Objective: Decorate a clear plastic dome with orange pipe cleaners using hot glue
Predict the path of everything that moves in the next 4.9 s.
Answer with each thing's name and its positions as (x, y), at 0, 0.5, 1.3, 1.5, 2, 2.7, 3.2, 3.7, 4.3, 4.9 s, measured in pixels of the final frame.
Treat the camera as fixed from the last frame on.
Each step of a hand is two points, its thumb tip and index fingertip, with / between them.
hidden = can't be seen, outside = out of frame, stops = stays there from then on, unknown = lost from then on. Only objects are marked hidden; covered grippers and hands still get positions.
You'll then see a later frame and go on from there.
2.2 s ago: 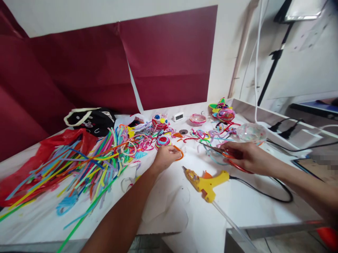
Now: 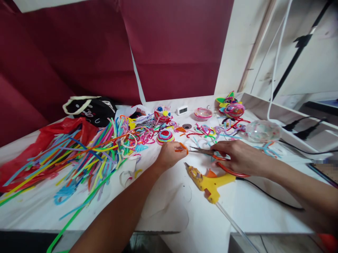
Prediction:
clear plastic dome with orange pipe cleaner: (181, 150) (182, 149) (182, 149) (182, 148) (174, 142) (184, 148) (189, 144) (188, 144) (177, 139) (176, 139)
red-handled scissors: (217, 156) (215, 155) (214, 155) (216, 153) (217, 154) (225, 149) stops
yellow hot glue gun: (211, 183) (211, 183) (211, 183) (211, 183) (211, 183) (211, 183) (211, 183) (211, 183) (208, 183) (210, 174)
left hand: (185, 151)/(188, 150) (185, 151)/(187, 151) (187, 150)/(187, 152) (186, 149)/(186, 151) (179, 140)/(179, 141) (185, 145)/(186, 148) (183, 140)/(187, 143) (185, 143)/(187, 145) (179, 138)/(179, 140) (178, 137)/(177, 142)
right hand: (215, 161)/(209, 153) (212, 160)/(208, 153) (211, 160)/(208, 153) (215, 159)/(210, 151) (222, 156)/(213, 152) (196, 155)/(189, 143) (199, 153)/(192, 143) (198, 153)/(190, 143) (229, 188)/(207, 176) (223, 181)/(207, 173)

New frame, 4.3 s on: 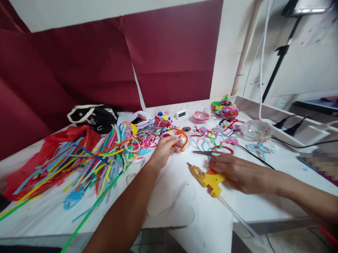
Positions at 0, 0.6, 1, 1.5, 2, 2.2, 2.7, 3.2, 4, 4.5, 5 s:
yellow hot glue gun: (210, 180) (211, 171) (209, 163) stops
left hand: (181, 139)/(181, 141) (180, 139)/(179, 143) (183, 140)/(182, 146) stops
right hand: (230, 182)/(209, 173) (224, 176)/(209, 170) (214, 172)/(205, 161) (212, 172)/(204, 162) (212, 170)/(203, 161) (212, 170)/(204, 162) (212, 170)/(205, 162) (212, 169)/(205, 163) (211, 169)/(205, 163) (212, 170)/(207, 164) (212, 169)/(207, 164)

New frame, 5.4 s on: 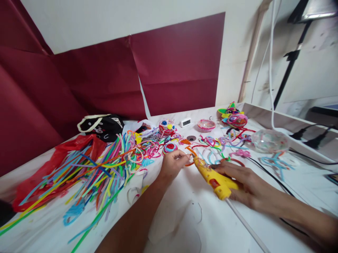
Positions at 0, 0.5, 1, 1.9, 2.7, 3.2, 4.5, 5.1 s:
clear plastic dome with orange pipe cleaner: (189, 156) (188, 156) (189, 156) (186, 155) (189, 158) (190, 159) (192, 164) (192, 163)
yellow hot glue gun: (217, 180) (216, 180) (216, 180) (217, 190) (224, 202) stops
left hand: (190, 156)/(189, 161) (190, 156)/(188, 161) (190, 156)/(188, 160) (187, 153)/(186, 159) (191, 156)/(188, 162) (193, 157)/(189, 163) (195, 160)/(192, 164) (196, 160)/(191, 166)
right hand: (220, 190)/(213, 182) (222, 189)/(214, 181) (221, 189)/(213, 181) (228, 197)/(215, 186) (197, 150)/(194, 150) (194, 153)/(193, 153) (193, 159)/(192, 157) (192, 158)/(191, 156)

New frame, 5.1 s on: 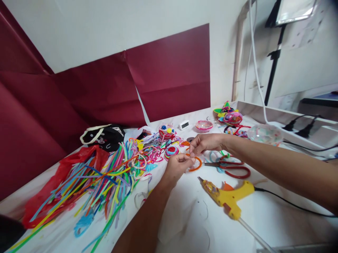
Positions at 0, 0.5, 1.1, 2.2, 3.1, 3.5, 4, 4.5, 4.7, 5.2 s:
clear plastic dome with orange pipe cleaner: (194, 163) (193, 163) (191, 163) (187, 161) (187, 160) (186, 159) stops
red-handled scissors: (224, 166) (224, 166) (224, 166) hidden (223, 163) (216, 165) (213, 166) (210, 166) (209, 166) (206, 166)
left hand: (197, 159)/(193, 166) (197, 159)/(191, 165) (193, 159)/(188, 164) (188, 159)/(184, 164) (188, 162)/(185, 165) (189, 161)/(183, 165) (187, 160)/(182, 165) (184, 160)/(183, 165) stops

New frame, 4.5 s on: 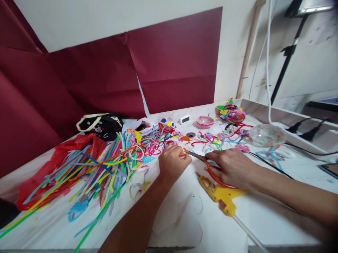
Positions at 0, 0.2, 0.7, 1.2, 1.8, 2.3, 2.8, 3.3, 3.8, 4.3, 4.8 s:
red-handled scissors: (208, 162) (207, 162) (205, 162) (207, 153) (226, 160) (235, 174) stops
left hand: (183, 154)/(180, 160) (182, 154)/(180, 160) (181, 153)/(180, 159) (179, 151)/(176, 156) (181, 149)/(178, 155) (188, 151)/(184, 157) (188, 151)/(183, 158) (189, 150)/(185, 156) (190, 149)/(186, 156) (187, 147)/(182, 154) unknown
right hand: (210, 167)/(211, 165) (208, 166)/(211, 165) (207, 162)/(207, 162) (205, 152)/(207, 154) (230, 163)/(228, 162) (197, 154)/(191, 150) (195, 157)/(189, 155) (196, 154)/(191, 153) (196, 155)/(190, 156) (192, 153)/(188, 150) (193, 161)/(185, 138)

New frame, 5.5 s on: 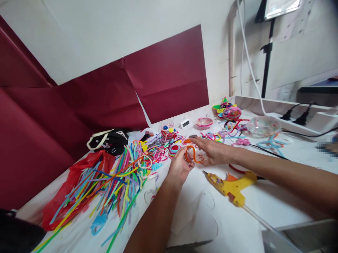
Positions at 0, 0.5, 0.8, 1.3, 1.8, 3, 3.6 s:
clear plastic dome with orange pipe cleaner: (194, 154) (198, 153) (201, 154) (204, 154) (186, 143) (198, 146) (198, 148)
left hand: (187, 147)/(189, 147) (191, 148)/(190, 147) (193, 150)/(193, 150) (196, 151)/(193, 153) (176, 145)/(175, 148) (190, 152)/(186, 156) (191, 154)/(189, 157)
right hand: (202, 161)/(189, 140) (208, 160)/(189, 139) (212, 162)/(190, 141) (215, 162)/(191, 142) (211, 149)/(201, 139) (209, 150)/(209, 153) (210, 151)/(209, 153)

